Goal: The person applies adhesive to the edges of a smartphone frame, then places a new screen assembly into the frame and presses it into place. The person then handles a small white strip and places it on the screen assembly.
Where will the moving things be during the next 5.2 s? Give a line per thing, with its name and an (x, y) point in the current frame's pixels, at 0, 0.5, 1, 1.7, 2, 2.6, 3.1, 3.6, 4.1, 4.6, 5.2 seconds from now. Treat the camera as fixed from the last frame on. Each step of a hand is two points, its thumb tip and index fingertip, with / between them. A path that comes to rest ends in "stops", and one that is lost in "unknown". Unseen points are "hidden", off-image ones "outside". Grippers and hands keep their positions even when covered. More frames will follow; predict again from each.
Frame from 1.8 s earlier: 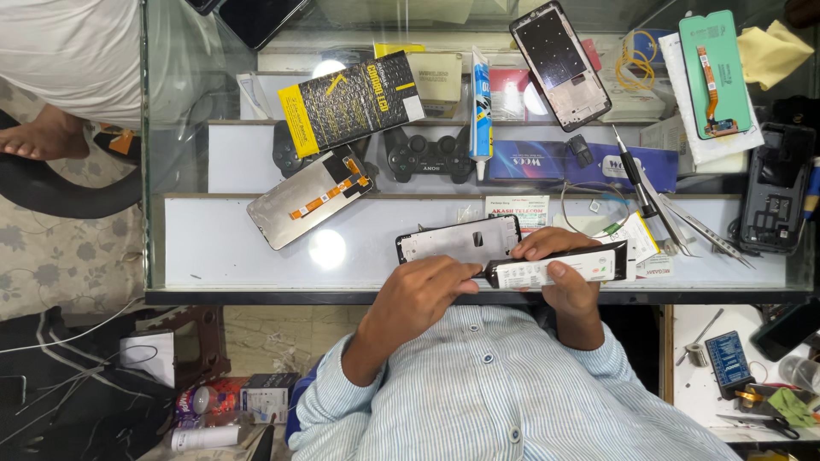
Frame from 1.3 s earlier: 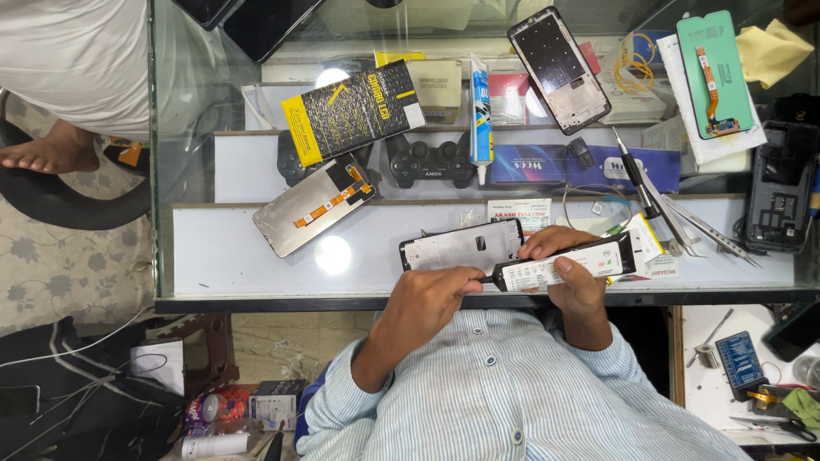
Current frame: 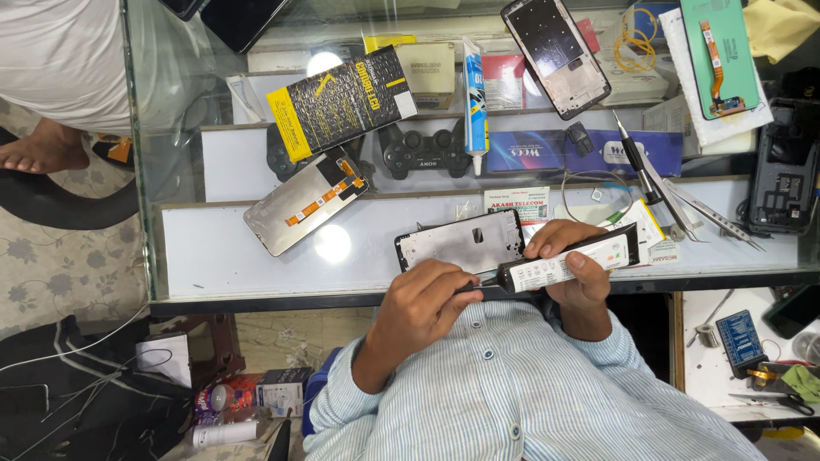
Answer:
black adhesive tube with white label: (565, 262) (553, 263) (539, 263) (552, 271) (556, 278) (580, 217) (552, 232) (481, 246) (471, 254) stops
small black nozzle cap with pin: (468, 287) (451, 277) (469, 268) (464, 289) (462, 297) (428, 245) (403, 206) stops
left hand: (475, 302)/(463, 288) (466, 300)/(452, 258) (458, 283)/(464, 271) (466, 293)/(466, 279) (452, 302)/(463, 290) (416, 224)/(422, 199) (418, 263)/(378, 215) (428, 294)/(365, 220) (431, 289)/(360, 222) stops
right hand: (570, 255)/(542, 245) (559, 253)/(533, 244) (538, 257)/(511, 243) (554, 271)/(531, 252) (555, 284)/(537, 263) (611, 217)/(569, 197) (577, 222)/(527, 206) (467, 250)/(464, 225) (458, 260)/(452, 231) (454, 256)/(450, 228) (452, 257)/(447, 227)

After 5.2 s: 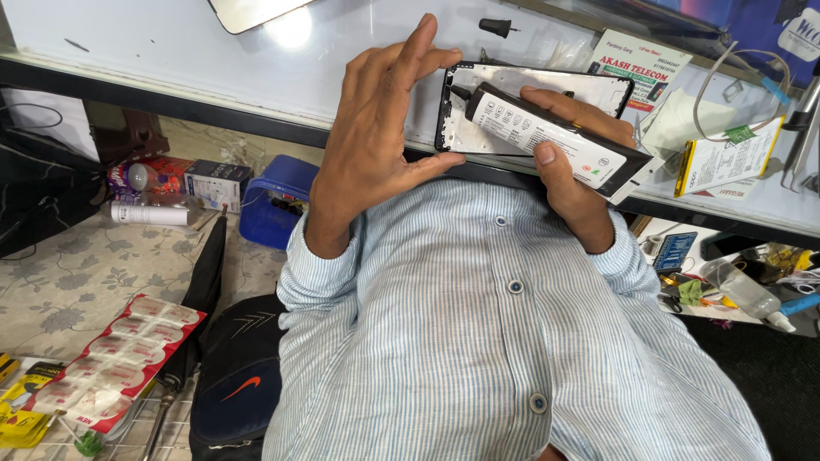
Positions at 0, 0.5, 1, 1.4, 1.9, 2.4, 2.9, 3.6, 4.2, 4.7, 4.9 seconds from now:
black adhesive tube with white label: (553, 141) (554, 141) (556, 139) (556, 137) (555, 137) (558, 133) (559, 134) (562, 133) (654, 155) (701, 207) (688, 244)
smartphone frame with black rim and silver plate: (530, 111) (531, 113) (532, 112) (533, 112) (530, 112) (531, 110) (533, 110) (530, 110) (563, 142) (598, 157) (652, 156)
left hand: (469, 170)/(422, 30) (469, 170)/(424, 32) (470, 171)/(423, 31) (471, 170)/(419, 39) (472, 172)/(428, 26) (474, 169)/(425, 31) (476, 170)/(424, 32) (473, 168)/(403, 17) (519, 244)/(528, 113) (545, 241)/(542, 107) (574, 241)/(595, 106)
right hand: (531, 145)/(533, 90) (534, 145)/(536, 94) (534, 143)/(536, 93) (536, 142)/(539, 89) (535, 142)/(539, 90) (541, 139)/(542, 89) (543, 140)/(546, 87) (547, 146)/(552, 87) (690, 198)/(675, 115) (742, 249)/(735, 165) (690, 278)/(710, 210)

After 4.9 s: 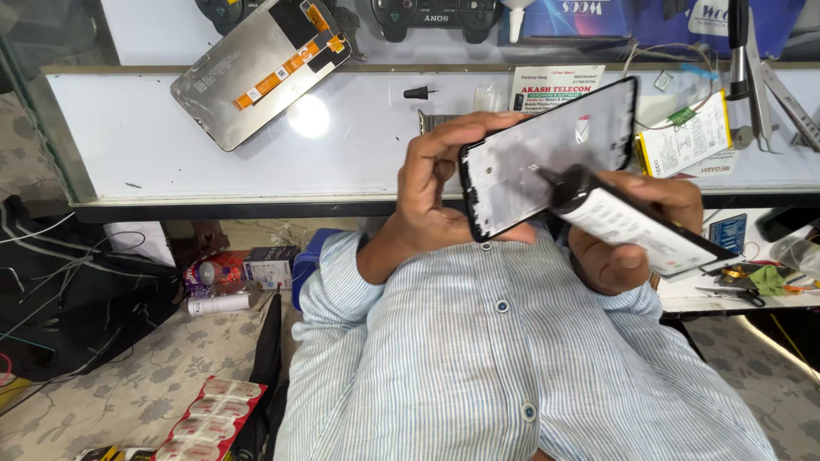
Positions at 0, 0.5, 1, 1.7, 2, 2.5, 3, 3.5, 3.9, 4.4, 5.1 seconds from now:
black adhesive tube with white label: (634, 224) (631, 240) (624, 239) (622, 240) (614, 246) (604, 246) (603, 245) (594, 251) (601, 246) stops
smartphone frame with black rim and silver plate: (548, 158) (589, 167) (584, 168) (585, 165) (582, 162) (579, 160) (576, 155) stops
left hand: (522, 245)/(480, 133) (544, 259)/(518, 152) (543, 258)/(512, 158) (543, 260)/(511, 158) (540, 259)/(507, 158) (539, 258)/(505, 157) (539, 250)/(498, 155) stops
right hand: (642, 256)/(646, 187) (617, 268)/(635, 200) (610, 270)/(623, 196) (601, 263)/(630, 199) (598, 272)/(623, 207) (587, 273)/(614, 207) (587, 270)/(618, 206) (580, 276)/(608, 215) (579, 270)/(609, 207) (586, 268)/(616, 207) (583, 271)/(617, 208)

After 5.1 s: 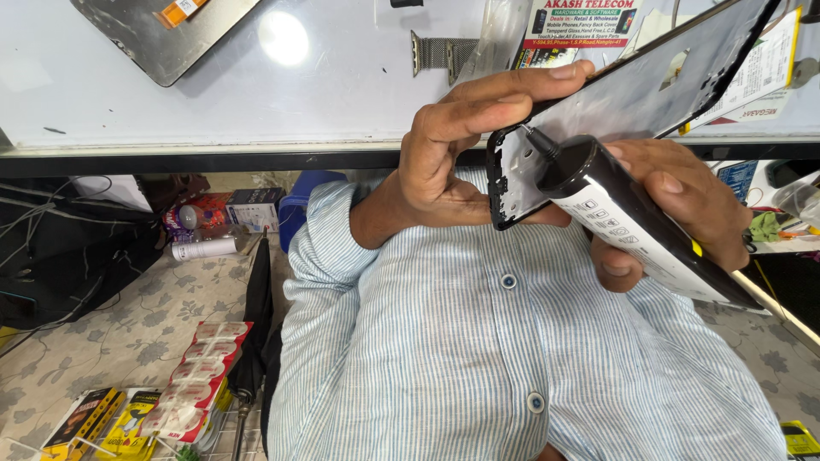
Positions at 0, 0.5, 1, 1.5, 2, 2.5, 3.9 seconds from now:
black adhesive tube with white label: (638, 225) (644, 224) (643, 224) (645, 221) (647, 218) (646, 218) (661, 208)
left hand: (558, 224)/(521, 109) (558, 225)/(519, 107) (555, 226)/(518, 114) (551, 232)/(512, 113) (549, 231)/(510, 114) (551, 226)/(501, 119) (554, 225)/(496, 119)
right hand: (608, 251)/(663, 180) (611, 247)/(665, 177) (613, 246)/(671, 180) (625, 237)/(681, 174) (618, 220)/(688, 176) (609, 227)/(681, 172) (641, 225)/(721, 167)

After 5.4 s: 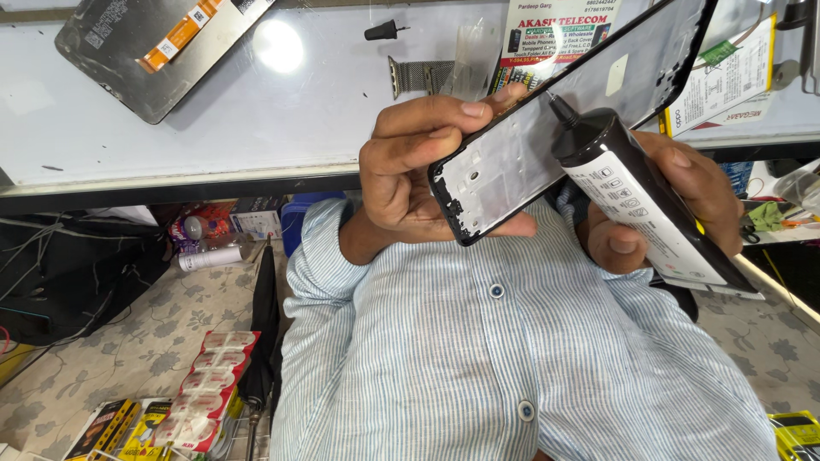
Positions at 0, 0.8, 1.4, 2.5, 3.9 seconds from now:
black adhesive tube with white label: (641, 204) (645, 200) (650, 194) (656, 189) (664, 175)
right hand: (628, 231)/(689, 165) (623, 228)/(676, 153) (632, 223)/(693, 151) (639, 219)/(704, 146) (652, 205)/(707, 140)

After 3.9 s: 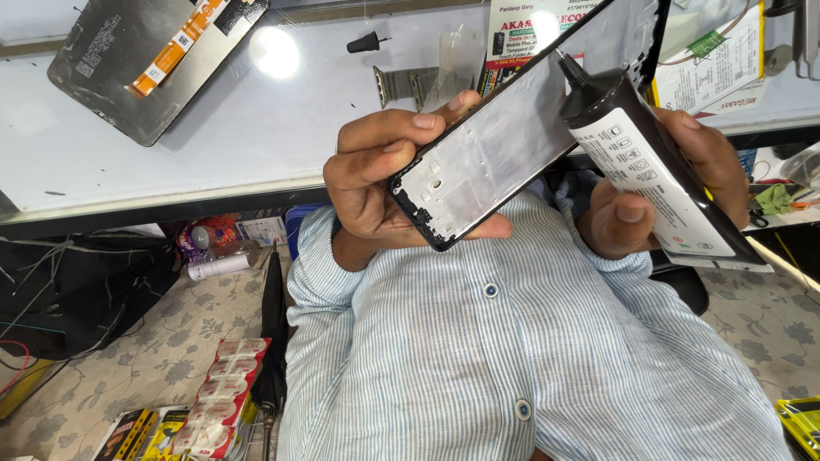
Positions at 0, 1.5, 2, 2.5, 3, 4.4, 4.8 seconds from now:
black adhesive tube with white label: (646, 170) (647, 167) (651, 161) (658, 159) (664, 154) (682, 138) (687, 136)
right hand: (635, 201)/(687, 132) (641, 201)/(698, 132) (638, 196)/(693, 127) (648, 193)/(708, 126) (653, 188)/(706, 122) (669, 159)/(733, 100) (671, 159)/(739, 99)

